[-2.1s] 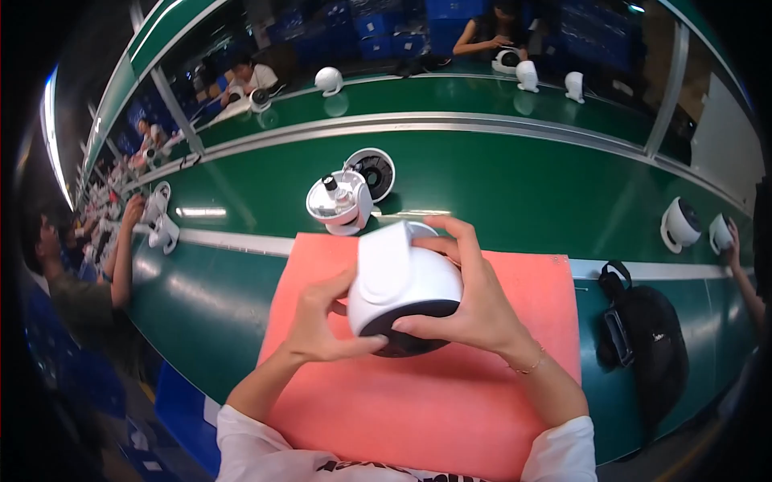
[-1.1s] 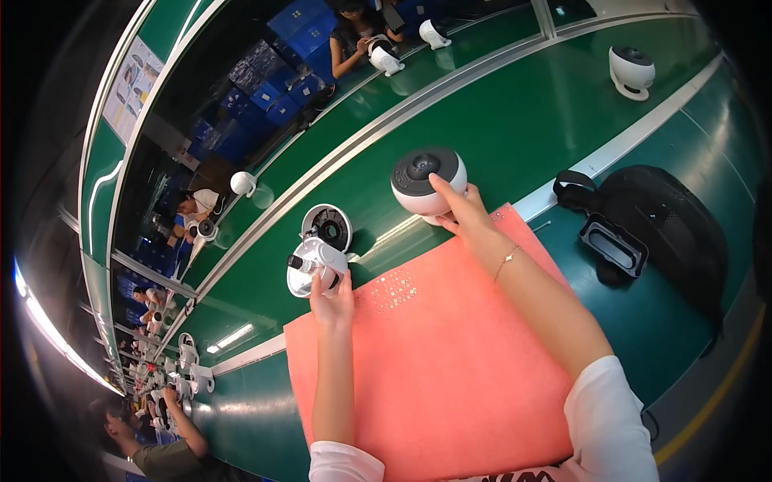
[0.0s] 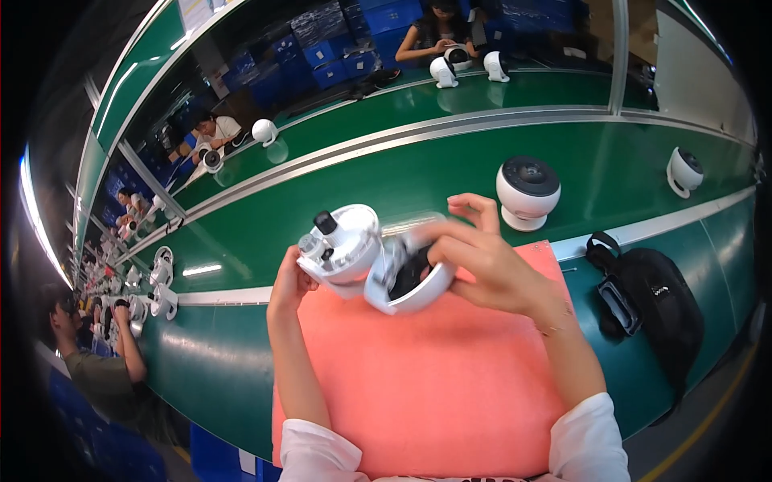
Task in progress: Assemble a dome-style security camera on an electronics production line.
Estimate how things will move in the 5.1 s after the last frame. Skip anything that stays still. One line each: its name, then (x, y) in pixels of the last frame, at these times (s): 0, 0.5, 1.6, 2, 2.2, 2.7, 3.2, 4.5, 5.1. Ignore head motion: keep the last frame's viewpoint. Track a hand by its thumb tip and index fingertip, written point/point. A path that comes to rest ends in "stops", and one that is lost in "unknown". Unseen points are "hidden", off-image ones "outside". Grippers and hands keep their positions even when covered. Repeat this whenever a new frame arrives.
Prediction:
white dome camera with black face: (368, 259) (365, 420) (336, 410) (340, 409) (338, 411) (322, 409) (322, 407) (279, 387) (332, 302)
left hand: (297, 242)/(315, 253) (394, 379)/(392, 382) (356, 441)/(328, 434) (359, 435)/(326, 433) (355, 434)/(325, 433) (354, 438)/(323, 434) (352, 436)/(318, 436) (370, 423)/(325, 348) (281, 295)/(320, 263)
right hand: (444, 275)/(434, 260) (432, 421)/(407, 394) (383, 396)/(415, 380) (402, 390)/(428, 375) (401, 399)/(420, 377) (382, 440)/(349, 429) (375, 440)/(356, 431) (368, 412)/(361, 326) (368, 352)/(392, 249)

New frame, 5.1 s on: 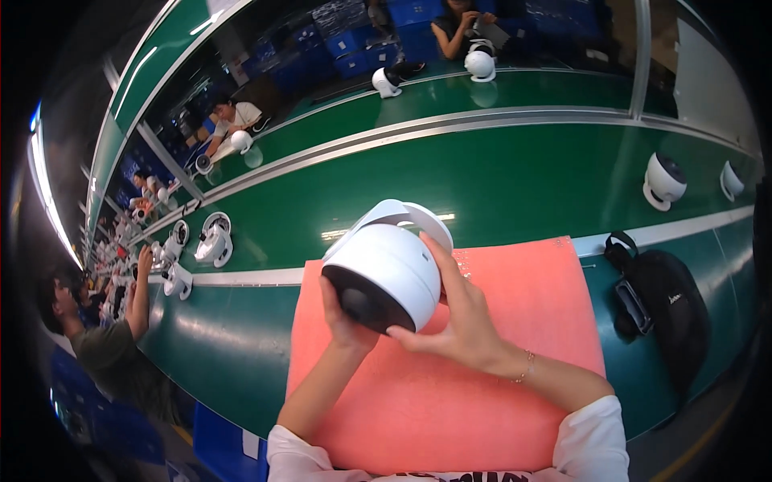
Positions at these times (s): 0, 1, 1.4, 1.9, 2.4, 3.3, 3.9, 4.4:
white dome camera with black face: (384, 271) (516, 199) (595, 198) stops
white dome camera with black face: (214, 240) (214, 240) (214, 240) (214, 240) (214, 240) (214, 240) (214, 240) (274, 231)
left hand: (311, 276)/(349, 247) (491, 262)/(496, 258) (496, 274)/(494, 270) (496, 280)/(494, 272) (499, 277)/(501, 270) unknown
right hand: (396, 334)/(427, 234) (539, 194)/(526, 204) (472, 250)/(466, 241) (477, 253)/(470, 260) (506, 225)/(495, 229) (480, 249)/(472, 253) (481, 243)/(475, 246) (477, 260)/(474, 259)

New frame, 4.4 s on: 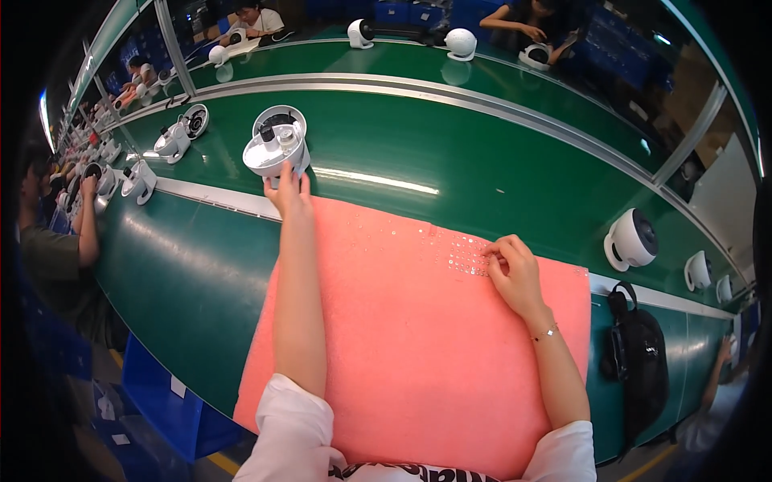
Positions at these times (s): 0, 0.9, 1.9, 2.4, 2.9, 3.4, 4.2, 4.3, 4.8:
white dome camera with black face: (276, 146) (413, 178) (397, 339) (295, 293) (255, 280) (244, 283) (171, 248) (175, 247) (179, 251)
left hand: (290, 159)/(273, 174) (355, 134)/(372, 166) (399, 248)/(391, 233) (347, 339)/(332, 303) (315, 327)/(279, 318) (300, 322)/(265, 318) (275, 344)/(277, 257) (271, 348)/(266, 251) (252, 348)/(235, 240)
right hand: (495, 258)/(492, 256) (503, 267)/(478, 240) (491, 365)/(492, 313) (407, 301)/(422, 288) (380, 268)/(411, 294) (321, 331)/(321, 283) (277, 311)/(305, 243) (271, 325)/(298, 238) (244, 353)/(254, 238)

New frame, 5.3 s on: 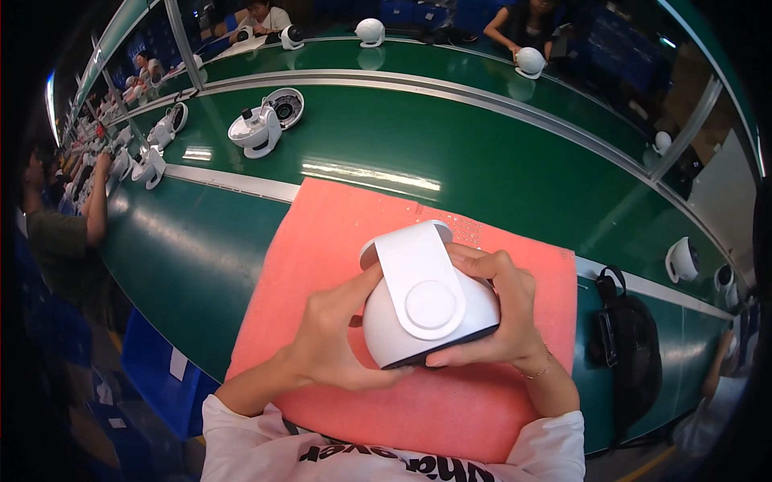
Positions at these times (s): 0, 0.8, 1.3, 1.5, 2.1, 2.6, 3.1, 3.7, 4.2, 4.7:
white dome camera with black face: (428, 301) (383, 262) (322, 250) (294, 183) (422, 143) (475, 161) (515, 170) (491, 145) stops
white dome camera with black face: (264, 123) (264, 123) (264, 123) (264, 123) (264, 123) (264, 123) (295, 116) (322, 133) (239, 167) (204, 283)
left hand: (402, 363)/(393, 259) (335, 329)/(347, 221) (309, 318)/(328, 211) (260, 230)/(309, 178) (319, 147)/(371, 138) (403, 150)/(416, 172) (269, 137)/(277, 142) (269, 115)/(289, 130) (265, 126)/(284, 129) (356, 244)/(372, 257)
right hand: (421, 362)/(452, 269) (379, 340)/(404, 207) (346, 325)/(387, 185) (328, 309)/(397, 168) (365, 226)/(464, 144) (495, 171)/(479, 172) (529, 185)/(518, 192) (406, 238)/(408, 174) (361, 279)/(345, 259) (334, 345)/(320, 293)

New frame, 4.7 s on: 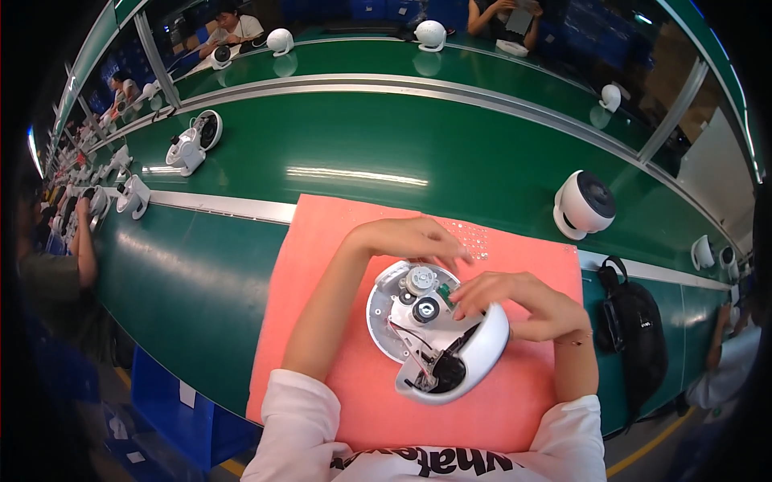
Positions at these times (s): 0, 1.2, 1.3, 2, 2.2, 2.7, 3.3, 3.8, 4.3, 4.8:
white dome camera with black face: (432, 328) (378, 327) (370, 333) (343, 331) (343, 337) (340, 342) (317, 342) (232, 409) (215, 334) (169, 291)
left hand: (458, 264)/(460, 270) (357, 330)/(324, 326) (364, 329)/(316, 333) (341, 323)/(298, 329) (342, 327)/(298, 332) (337, 328)/(296, 332) (326, 317)/(324, 324) (355, 378)/(316, 267) (301, 305)/(324, 308) (279, 313)/(302, 287)
right hand: (486, 345)/(470, 309) (417, 268)/(435, 289) (420, 256)/(434, 292) (375, 309)/(389, 275) (372, 325)/(368, 296) (359, 334)/(352, 298) (358, 296)/(368, 261) (364, 316)/(383, 256) (325, 370)/(302, 257) (302, 353)/(271, 246)

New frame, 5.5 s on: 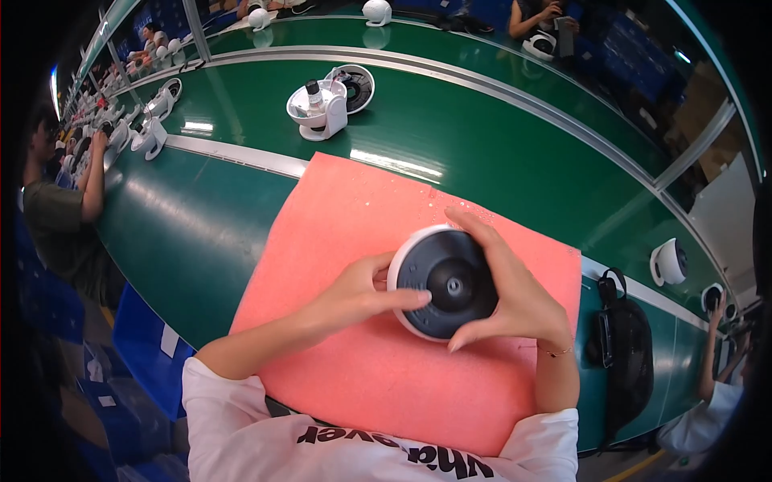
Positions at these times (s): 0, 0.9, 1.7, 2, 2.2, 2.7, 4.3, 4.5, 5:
white dome camera with black face: (443, 283) (334, 176) (526, 175) (540, 181) stops
white dome camera with black face: (327, 102) (327, 102) (327, 102) (355, 106) (355, 106) (354, 130) (312, 263) stops
left hand: (431, 302)/(424, 262) (327, 255)/(327, 165) (330, 115)/(286, 123) (321, 121)/(320, 119) (309, 109)/(313, 112) (313, 102)/(322, 109) (296, 287)/(263, 273) (297, 289)/(265, 278) (303, 291)/(264, 278)
right hand: (446, 333)/(458, 216) (367, 289)/(423, 163) (511, 174)/(504, 181) (491, 183)/(485, 187) (440, 204)/(460, 178) (432, 240)/(402, 206) (356, 244)/(390, 279) (350, 253)/(382, 256) (328, 313)/(308, 256)

